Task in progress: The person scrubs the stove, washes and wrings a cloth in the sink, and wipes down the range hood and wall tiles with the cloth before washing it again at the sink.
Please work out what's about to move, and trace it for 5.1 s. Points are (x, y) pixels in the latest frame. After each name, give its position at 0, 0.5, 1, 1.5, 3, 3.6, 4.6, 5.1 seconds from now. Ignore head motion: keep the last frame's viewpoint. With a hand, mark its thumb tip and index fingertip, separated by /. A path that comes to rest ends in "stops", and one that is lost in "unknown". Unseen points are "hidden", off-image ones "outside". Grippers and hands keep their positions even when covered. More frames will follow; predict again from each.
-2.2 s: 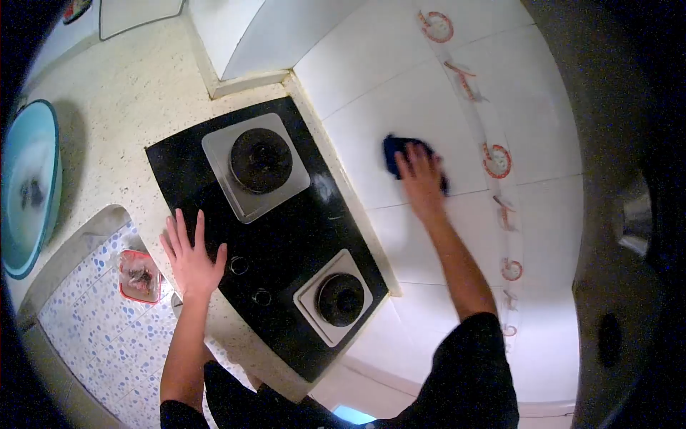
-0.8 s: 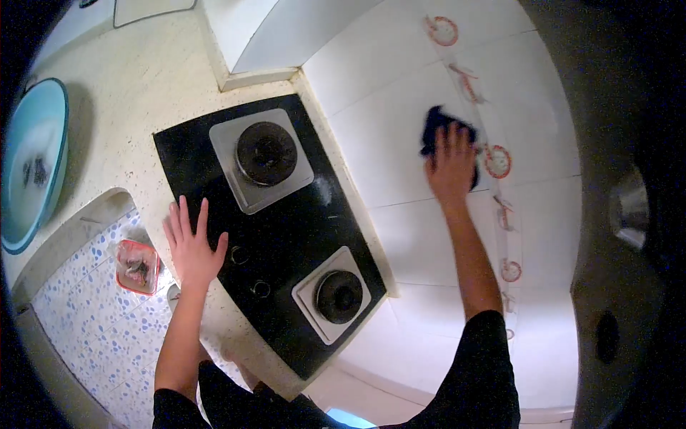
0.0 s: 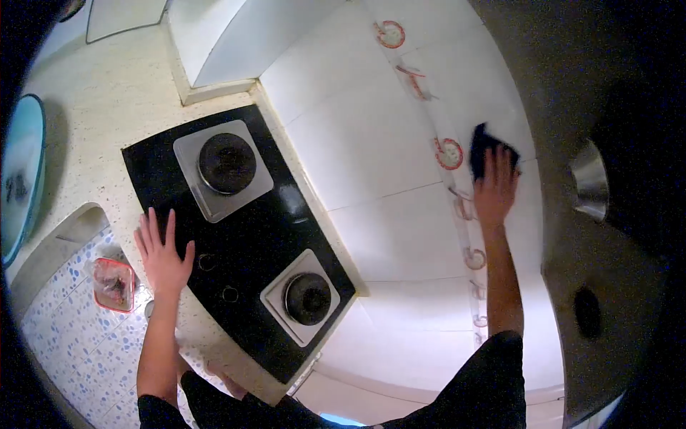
dark blue cloth: (491, 149) (375, 196) (382, 210) (523, 188) (378, 268) (500, 235) (525, 266) (468, 281)
left hand: (186, 243)/(169, 210) (185, 241)/(170, 210) (186, 241)/(171, 210) (184, 241)/(170, 212) (225, 297)/(210, 273) stops
right hand: (483, 175)/(491, 148) (371, 212)/(369, 191) (384, 227)/(378, 210) (511, 205)/(526, 187) (384, 280)/(376, 269) (487, 249)/(503, 236) (521, 281)/(527, 267) (457, 293)/(467, 282)

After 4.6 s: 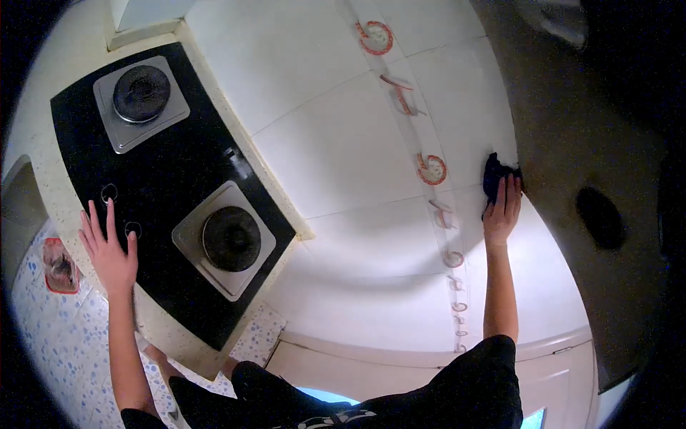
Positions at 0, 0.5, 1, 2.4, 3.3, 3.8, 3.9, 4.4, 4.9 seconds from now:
dark blue cloth: (498, 176) (427, 202) (323, 227) (226, 124) (218, 106) (187, 52) (182, 43) (176, 26) (164, 35)
right hand: (496, 196)/(501, 177) (415, 219)/(425, 202) (325, 240)/(317, 227) (232, 133)/(231, 119) (223, 111)/(224, 99) (191, 49)/(195, 43) (185, 41)/(191, 36) (178, 24)/(183, 18) (167, 35)/(176, 27)

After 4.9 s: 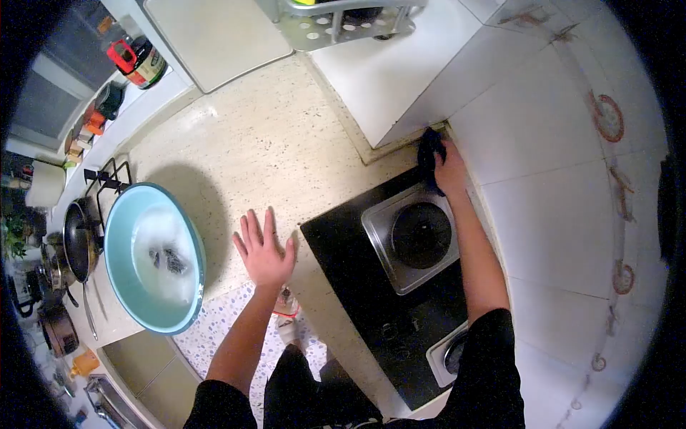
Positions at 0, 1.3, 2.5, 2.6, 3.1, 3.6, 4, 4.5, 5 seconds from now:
dark blue cloth: (431, 148) (338, 144) (422, 150) (424, 149) (393, 165) (355, 181) (343, 179) (310, 125) (300, 109)
right hand: (436, 151)/(443, 139) (336, 165)/(340, 143) (417, 159)/(427, 141) (424, 151)/(430, 140) (393, 173)/(397, 167) (338, 196)/(345, 193) (341, 188)/(344, 167) (311, 127)/(317, 112) (303, 116)/(300, 98)

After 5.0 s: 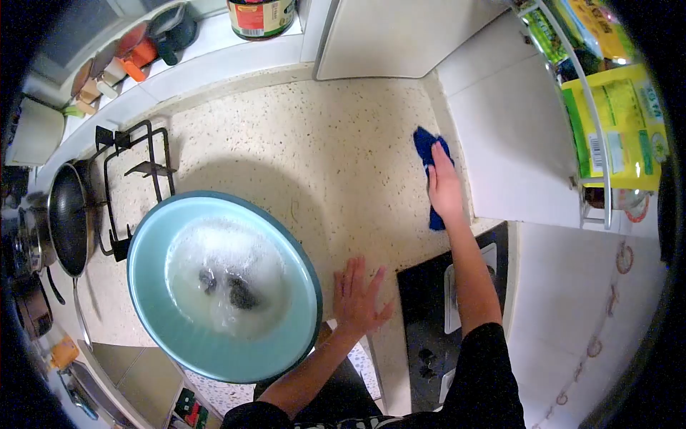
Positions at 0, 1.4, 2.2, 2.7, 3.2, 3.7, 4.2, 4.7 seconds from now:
dark blue cloth: (431, 157) (285, 122) (413, 156) (352, 257) (360, 321) (446, 183) (387, 247) (402, 200)
left hand: (392, 299)/(381, 267) (393, 305)/(378, 270) (389, 308)/(378, 277) (361, 348)/(361, 326) (337, 379)/(335, 359) (347, 288)/(340, 260) (353, 289)/(339, 258) (332, 356)/(326, 326)
right hand: (433, 166)/(435, 145) (283, 136)/(274, 117) (410, 161)/(411, 140) (359, 272)/(342, 260) (378, 320)/(370, 308) (417, 198)/(438, 176) (361, 279)/(370, 252) (398, 190)/(415, 173)

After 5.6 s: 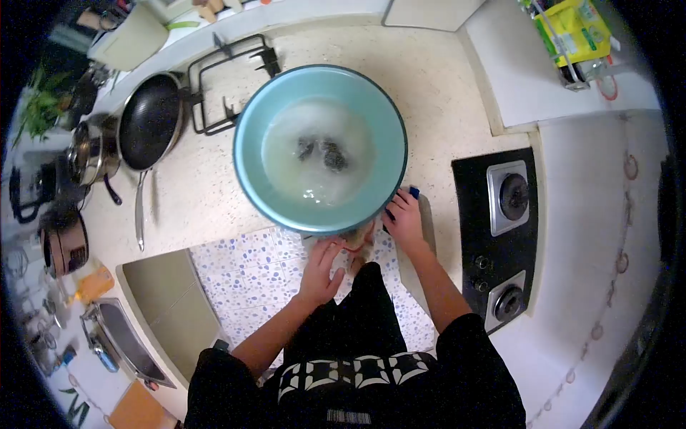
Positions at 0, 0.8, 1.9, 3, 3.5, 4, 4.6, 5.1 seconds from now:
dark blue cloth: (412, 194) (245, 365) (114, 385) (113, 345) (108, 345) (113, 344) (114, 337) (114, 344)
left hand: (343, 267)/(342, 241) (206, 362)/(217, 349) (114, 395)/(111, 386) (111, 349)/(111, 345) (106, 350)/(109, 346) (109, 349)/(114, 346) (109, 345)/(114, 341) (109, 351)/(111, 346)
right hand: (385, 212)/(385, 201) (240, 343)/(228, 351) (122, 346)/(120, 335) (118, 350)/(116, 343) (113, 347)/(113, 346) (111, 337)/(111, 338) (121, 343)/(119, 335) (120, 341)/(117, 334)

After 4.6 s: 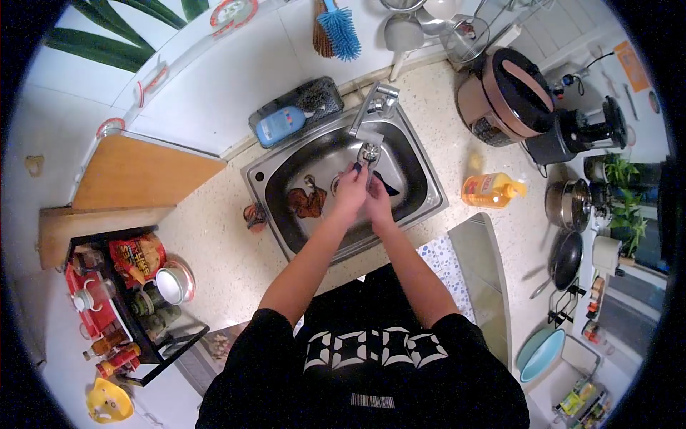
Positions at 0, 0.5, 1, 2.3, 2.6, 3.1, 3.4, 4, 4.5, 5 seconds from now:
dark blue cloth: (375, 179) (360, 175) (357, 177) (359, 178) (357, 179) (350, 181) (356, 187) (351, 192) (367, 181) (359, 177)
left hand: (363, 168)/(365, 175) (344, 162)/(353, 168) (329, 159)/(338, 163) (333, 165)/(338, 164) (300, 156)/(306, 150) (296, 155)/(306, 145) (343, 170)/(354, 171) (341, 167)/(344, 175) (362, 169)/(358, 173) (348, 162)/(358, 167)
right hand: (361, 189)/(366, 177) (367, 189)/(374, 178) (389, 184)/(390, 181) (376, 185)/(377, 178) (406, 174)/(405, 174) (395, 186)/(395, 180) (376, 168)/(377, 161) (356, 184)/(360, 190) (376, 161)/(370, 167) (365, 180)/(367, 173)

